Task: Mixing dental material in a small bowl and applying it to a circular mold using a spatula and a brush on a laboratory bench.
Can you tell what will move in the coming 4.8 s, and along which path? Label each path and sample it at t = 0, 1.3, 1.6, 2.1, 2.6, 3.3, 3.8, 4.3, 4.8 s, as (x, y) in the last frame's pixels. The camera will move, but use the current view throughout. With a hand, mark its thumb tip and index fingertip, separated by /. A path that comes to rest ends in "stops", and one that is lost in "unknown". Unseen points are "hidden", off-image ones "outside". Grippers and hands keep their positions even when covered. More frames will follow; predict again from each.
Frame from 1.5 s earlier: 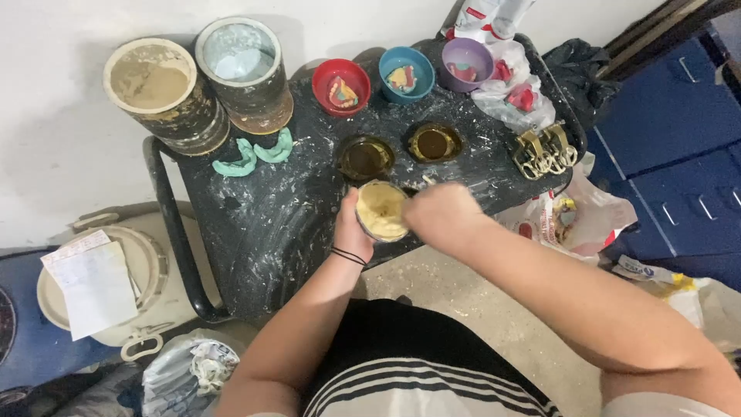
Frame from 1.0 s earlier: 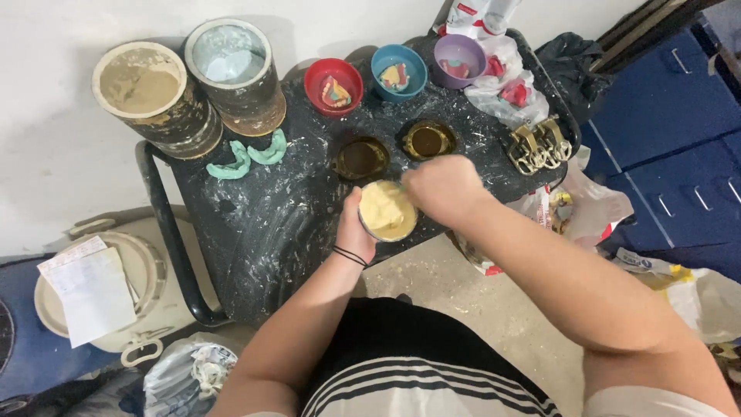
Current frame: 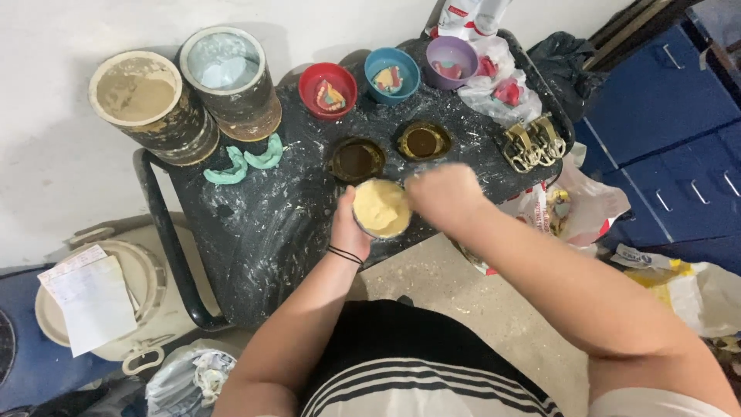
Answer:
small gray mixing bowl: (382, 208) (392, 209) (381, 203) (386, 205) (401, 223) (401, 208) (392, 208) (379, 204) (390, 208)
green plastic spatula: hidden (425, 204) (451, 209) (433, 220) (388, 211) (417, 185) (402, 197) (399, 215) (409, 194)
left hand: (352, 186)/(371, 185) (363, 181)/(383, 183) (351, 179)/(366, 179) (359, 178)/(372, 177) (364, 181)/(400, 192) (382, 190)/(386, 181) (364, 194)/(378, 179) (347, 187)/(363, 177) (359, 192)/(376, 187)
right hand: (422, 199)/(433, 203) (435, 209)/(423, 203) (475, 217)/(462, 209) (452, 229)/(448, 234) (405, 201)/(401, 198) (448, 189)/(452, 185) (423, 196)/(433, 203) (423, 218)/(429, 231) (432, 197)/(437, 203)

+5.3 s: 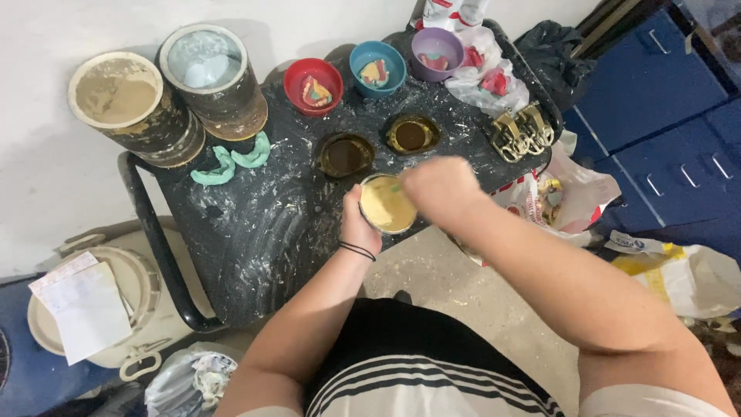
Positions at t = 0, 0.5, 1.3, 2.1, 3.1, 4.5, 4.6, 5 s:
small gray mixing bowl: (388, 204) (386, 202) (388, 199) (381, 192) (334, 199) (350, 187) (352, 186) (336, 189)
green plastic spatula: (396, 186) (395, 193) (393, 202) (450, 197) (406, 189) (372, 208) (372, 206) (396, 193)
left hand: (359, 184)/(376, 182) (359, 181)/(374, 179) (360, 178)/(374, 176) (350, 170)/(367, 170) (296, 187)/(319, 184) (321, 176)/(329, 164) (321, 175)/(330, 162) (297, 184)/(313, 175)
right hand: (423, 185)/(427, 196) (422, 203)/(426, 217) (423, 199)/(427, 212) (476, 203)/(462, 194) (417, 196)/(409, 205) (383, 208)/(384, 209) (386, 206)/(385, 207) (410, 198)/(410, 202)

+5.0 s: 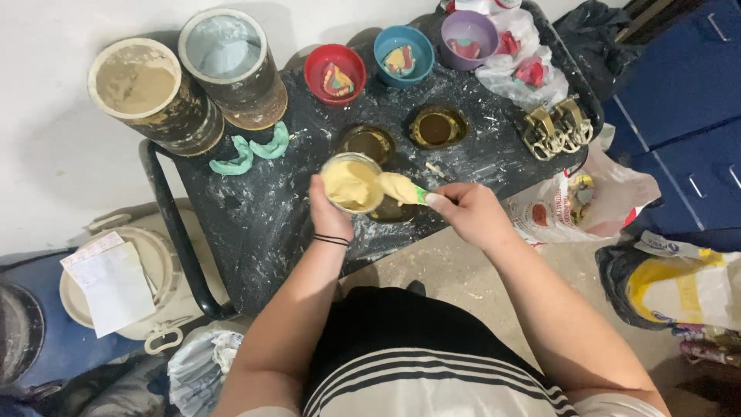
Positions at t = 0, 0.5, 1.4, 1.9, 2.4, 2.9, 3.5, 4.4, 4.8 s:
small gray mixing bowl: (353, 183) (342, 185) (369, 177) (337, 178) (374, 189) (379, 186) (356, 172) (341, 179) (377, 185)
green plastic spatula: (416, 193) (409, 208) (388, 198) (411, 203) (391, 189) (400, 175) (402, 206) (415, 205) (398, 188)
left hand: (314, 178)/(331, 168) (298, 177)/(319, 165) (333, 169)/(348, 158) (293, 176)/(315, 169) (348, 170)/(357, 157) (354, 168)/(358, 153) (319, 170)/(332, 155) (299, 169)/(316, 158) (347, 163)/(360, 159)
right hand: (431, 201)/(431, 204) (428, 217)/(425, 205) (399, 207)/(399, 206) (430, 214)/(426, 201) (406, 200)/(403, 186) (418, 177)/(420, 177) (415, 219)/(407, 213) (432, 212)/(424, 205) (420, 200)/(410, 187)

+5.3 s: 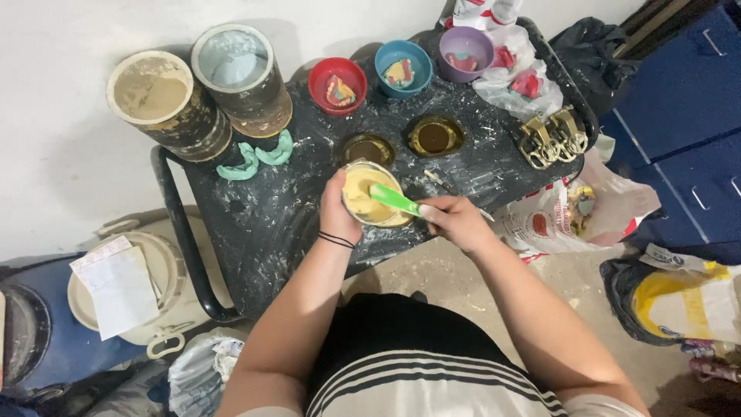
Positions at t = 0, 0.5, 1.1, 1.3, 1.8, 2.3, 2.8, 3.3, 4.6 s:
small gray mixing bowl: (372, 193) (393, 210) (404, 198) (381, 183) (382, 177) (367, 179) (336, 176) (332, 194) (352, 196)
green plastic spatula: (401, 202) (391, 181) (405, 164) (398, 173) (398, 182) (379, 207) (411, 205) (413, 214) (414, 206)
left hand: (345, 167)/(356, 161) (381, 178)/(384, 176) (395, 173)/(402, 165) (364, 166)/(371, 146) (366, 162)/(371, 144) (350, 166)/(350, 150) (301, 168)/(313, 158) (294, 183)/(306, 170) (324, 184)/(332, 169)
right hand: (423, 210)/(416, 209) (407, 173)/(398, 171) (426, 161)/(419, 152) (431, 185)/(425, 177) (426, 189)/(409, 176) (392, 223)/(391, 213) (426, 210)/(421, 204) (435, 220)/(418, 213) (433, 213)/(423, 200)

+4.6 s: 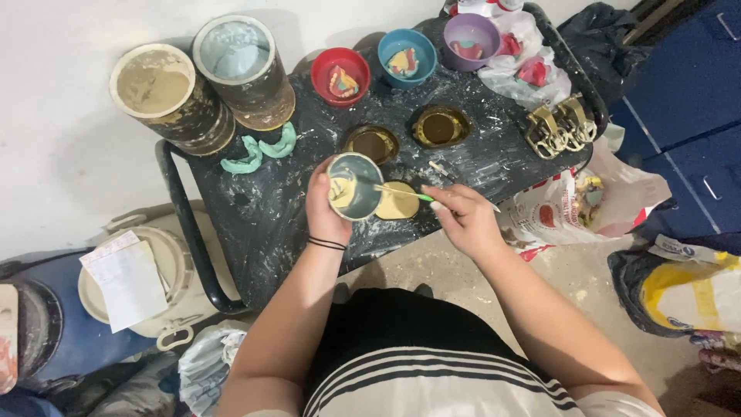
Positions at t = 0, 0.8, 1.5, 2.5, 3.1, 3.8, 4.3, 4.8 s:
small gray mixing bowl: (354, 186) (340, 178) (359, 187) (345, 191) (299, 204) (286, 191) stops
green plastic spatula: (417, 196) (413, 197) (421, 197) (415, 196) (338, 215) (284, 190) (286, 188) (279, 186)
left hand: (325, 174)/(334, 159) (304, 175)/(316, 159) (338, 167)/(347, 154) (318, 171)/(334, 168) (273, 192)/(284, 182) (287, 224)/(275, 211) (292, 231)/(278, 215) (283, 236)/(273, 225)
right hand: (436, 203)/(426, 190) (429, 206)/(424, 194) (435, 203)/(428, 191) (444, 209)/(434, 197) (342, 228)/(332, 233) (314, 197)/(303, 175) (394, 169)/(390, 159) (302, 182)/(304, 173)

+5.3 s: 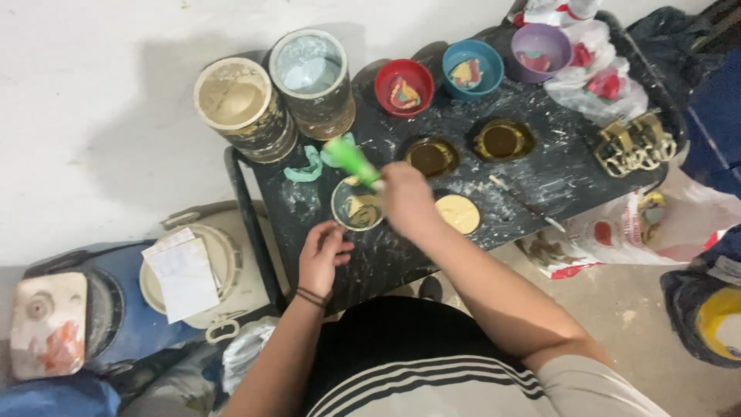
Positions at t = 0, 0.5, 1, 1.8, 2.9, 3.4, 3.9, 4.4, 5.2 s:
small gray mixing bowl: (358, 204) (371, 214) (396, 227) (393, 224) (378, 212) (365, 192) stops
green plastic spatula: (361, 168) (416, 205) (488, 216) (486, 232) (428, 230) (398, 171) (353, 195) stops
dental cast with pink wax denture: (404, 94) (404, 94) (404, 94) (404, 94) (404, 94) (404, 94) (404, 94) (404, 80) (405, 52)
left hand: (339, 230)/(335, 223) (342, 217)/(346, 196) (374, 217)/(378, 204) (373, 215)/(377, 200) (348, 194)/(370, 189) (360, 215)/(340, 189) (362, 250)/(342, 230) (331, 263)/(335, 250) (331, 263)/(348, 252)
right hand: (383, 189)/(382, 178) (418, 221)/(408, 223) (510, 229)/(508, 219) (501, 233)/(495, 235) (464, 231)/(453, 232) (404, 198)/(404, 195) (399, 111)/(398, 97) (398, 89)/(397, 88) (414, 60)/(414, 43)

